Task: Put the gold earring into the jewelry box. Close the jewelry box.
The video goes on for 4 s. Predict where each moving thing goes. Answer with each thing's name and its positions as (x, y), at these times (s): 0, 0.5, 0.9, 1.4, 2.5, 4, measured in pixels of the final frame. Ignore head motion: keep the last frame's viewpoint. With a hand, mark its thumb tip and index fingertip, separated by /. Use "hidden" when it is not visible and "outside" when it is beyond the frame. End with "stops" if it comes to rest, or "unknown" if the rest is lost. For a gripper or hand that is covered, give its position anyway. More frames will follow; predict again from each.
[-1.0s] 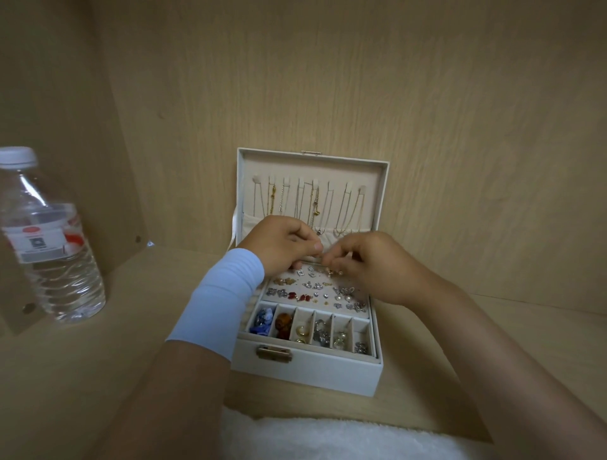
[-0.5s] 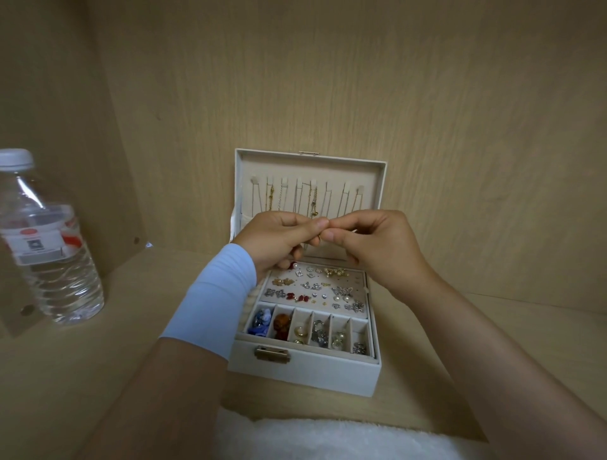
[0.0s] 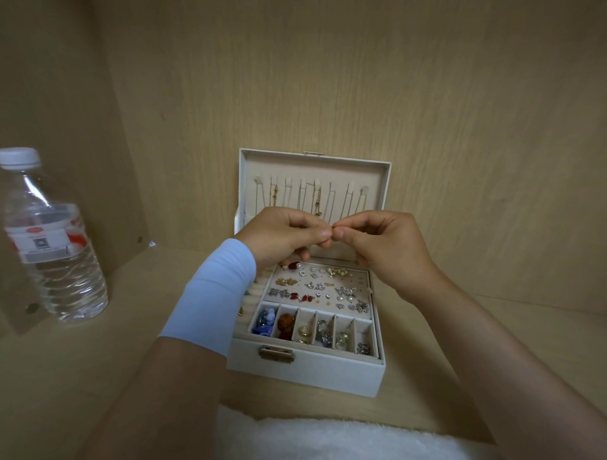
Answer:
small gold earring: (332, 230) (315, 279) (315, 280) hidden hidden hidden
white jewelry box: (310, 290) (310, 290) (310, 290) (310, 290) (296, 280) (302, 301)
left hand: (328, 233)/(332, 234) (312, 277)/(315, 276) (313, 280)/(314, 278) (316, 275)/(319, 275) (247, 153)/(226, 134) (239, 304)/(240, 267)
right hand: (337, 231)/(336, 229) (318, 272)/(319, 271) (319, 273)/(320, 276) (328, 254)/(326, 268) (381, 190)/(395, 152) (372, 332)/(374, 281)

